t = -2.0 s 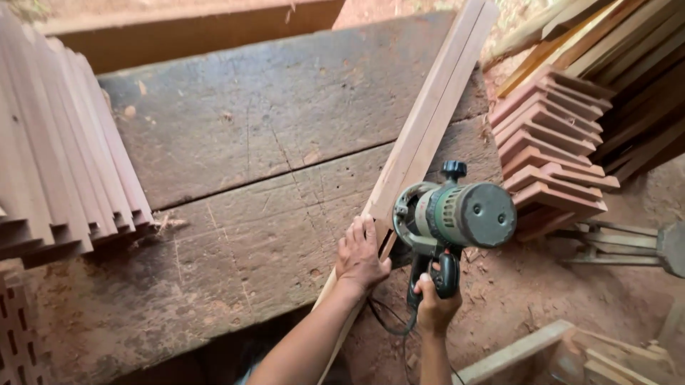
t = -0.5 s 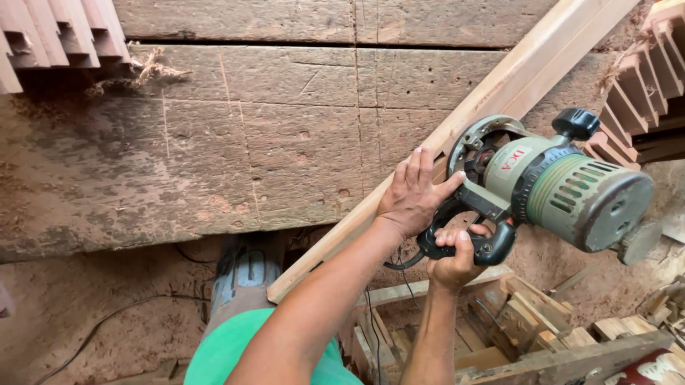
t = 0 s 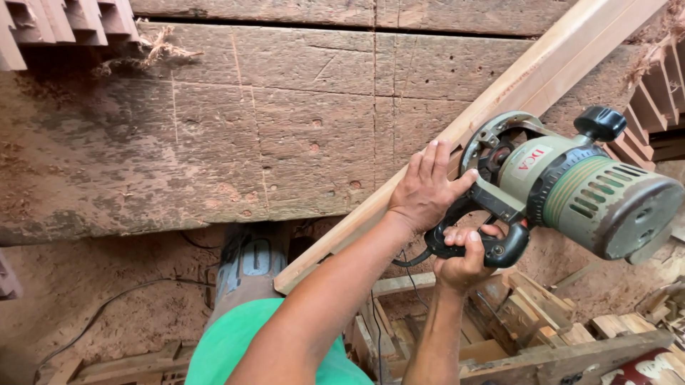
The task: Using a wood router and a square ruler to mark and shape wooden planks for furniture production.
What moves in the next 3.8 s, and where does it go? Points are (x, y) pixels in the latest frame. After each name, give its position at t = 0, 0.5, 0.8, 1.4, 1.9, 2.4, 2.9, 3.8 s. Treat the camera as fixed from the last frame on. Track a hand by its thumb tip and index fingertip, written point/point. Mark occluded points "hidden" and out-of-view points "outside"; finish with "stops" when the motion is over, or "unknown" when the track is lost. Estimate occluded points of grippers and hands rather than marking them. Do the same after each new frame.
green electric wood router: (562, 185) (557, 187) (558, 186) (583, 177) (603, 149) (636, 112) outside outside
left hand: (461, 169)/(472, 163) (466, 168)/(467, 166) (466, 169)/(465, 167) (457, 173)/(472, 156) (443, 194)/(466, 164) stops
right hand: (474, 235)/(490, 223) (471, 236)/(485, 224) (470, 238)/(484, 226) (491, 221)/(507, 214) (511, 199)/(530, 193) (538, 170)/(556, 165) (585, 139)/(598, 133) (638, 94)/(648, 88)

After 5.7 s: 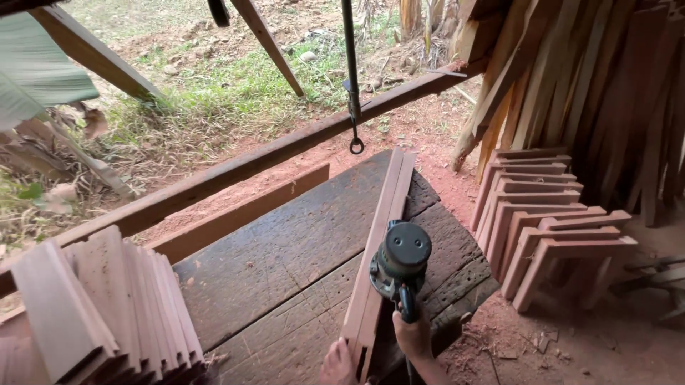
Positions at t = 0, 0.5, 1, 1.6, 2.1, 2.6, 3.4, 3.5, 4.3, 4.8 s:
green electric wood router: (400, 262) (377, 307) (387, 278) (390, 224) (390, 199) (396, 174) (397, 157) (396, 157) (382, 206) (411, 275)
long mortised wooden piece: (359, 299) (353, 297) (347, 295) (335, 310) stops
long mortised wooden piece: (371, 310) (365, 313) (357, 315) (349, 315) stops
right hand: (398, 315)/(400, 306) (380, 368)/(386, 349) (385, 338)/(388, 328) (392, 277)/(391, 269) (392, 245)/(392, 237) (399, 220)/(401, 209) (403, 195)/(404, 189) (402, 194)/(403, 187) (385, 254)/(386, 247) (430, 323)/(435, 317)

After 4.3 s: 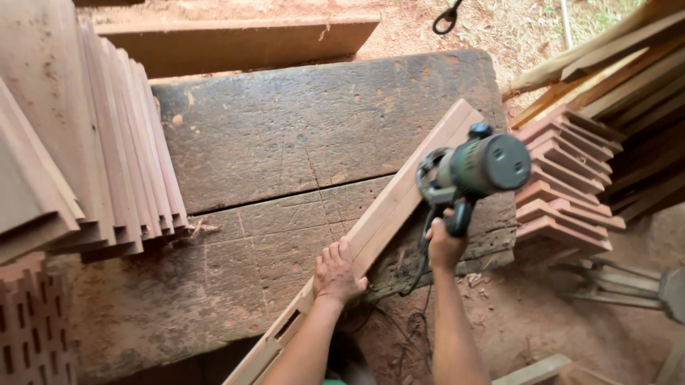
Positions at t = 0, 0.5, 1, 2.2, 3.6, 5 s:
green electric wood router: (471, 171) (453, 254) (460, 262) (461, 282) (459, 272) (445, 286)
long mortised wooden piece: (351, 240) (351, 240) (325, 326) outside stops
long mortised wooden piece: (364, 252) (364, 252) (330, 310) (354, 284) (352, 261) (418, 227)
left hand: (364, 280)/(342, 238) (359, 279)/(337, 237) (294, 373)/(268, 316) (273, 365)/(272, 340) (266, 362)/(253, 341) (353, 345)/(342, 341)
right hand: (441, 222)/(446, 215) (446, 305)/(452, 302) (456, 317)/(458, 309) (452, 331)/(452, 324) (446, 324)/(447, 316) (433, 339)/(435, 331)

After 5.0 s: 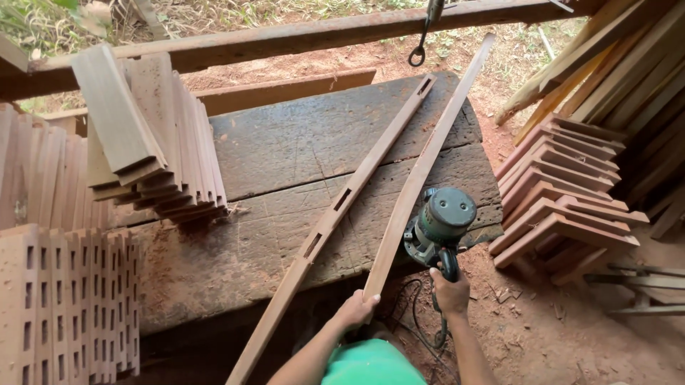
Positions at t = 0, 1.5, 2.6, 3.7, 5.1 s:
green electric wood router: (439, 225) (436, 233) (429, 238) (422, 251) (429, 287)
long mortised wooden piece: (412, 187) (412, 192) (407, 192) (408, 195) (392, 211)
left hand: (372, 297)/(364, 301) (384, 314)/(375, 289) (397, 291)/(400, 304) (382, 293)/(385, 296) (377, 265)/(389, 274)
right hand: (435, 271)/(438, 267) (426, 280)/(432, 276) (407, 289)/(412, 281) (402, 302)/(406, 295) (395, 337)/(402, 328)

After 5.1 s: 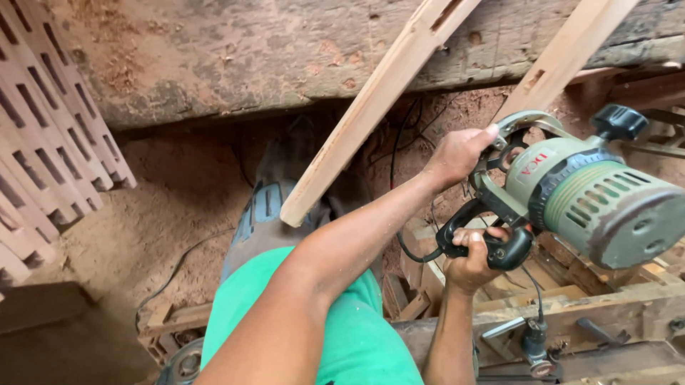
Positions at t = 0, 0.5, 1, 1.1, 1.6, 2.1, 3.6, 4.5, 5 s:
green electric wood router: (573, 192) (567, 186) (599, 158) (601, 150) (665, 46) (563, 173) outside outside outside
long mortised wooden piece: (586, 32) (575, 40) (599, 24) (602, 26) outside (585, 4) outside (614, 3) outside
left hand: (497, 130)/(496, 143) (494, 133)/(496, 144) (491, 146)/(488, 158) (490, 149)/(487, 159) (479, 151)/(476, 153) (476, 142)/(469, 147) (474, 151)/(463, 154) (468, 170)/(477, 118) (456, 175)/(470, 122)
right hand: (475, 232)/(494, 227) (479, 228)/(497, 224) (507, 212)/(525, 206) (515, 207)/(534, 201) (563, 139)/(586, 128) (486, 223)/(504, 216) (586, 130)/(609, 119) (669, 39)/(678, 27) outside

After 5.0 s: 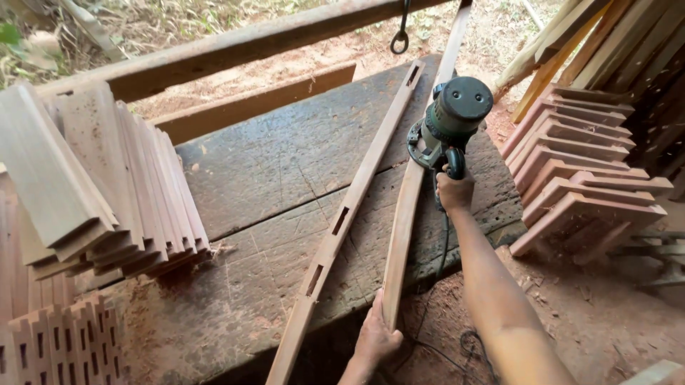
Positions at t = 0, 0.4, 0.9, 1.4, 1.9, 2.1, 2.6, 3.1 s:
green electric wood router: (449, 121) (449, 140) (394, 277) (405, 260) (420, 207) (427, 195) (438, 159) (447, 137)
long mortised wooden piece: (413, 176) (409, 195) (406, 207) (410, 199) (381, 251) (384, 246) (392, 230) (392, 223)
left hand: (392, 333)/(378, 290) (376, 360)/(367, 317) (357, 370)/(337, 336) (348, 357)/(347, 329) (347, 355)/(346, 330) (347, 355)/(346, 329) (345, 352)/(345, 324) (347, 352)/(345, 322)
right hand: (442, 176)/(443, 171) (439, 197)/(439, 192) (390, 340)/(397, 324) (389, 325)/(393, 316) (406, 267)/(406, 257) (412, 252)/(411, 243) (424, 215)/(422, 210) (432, 189)/(431, 183)

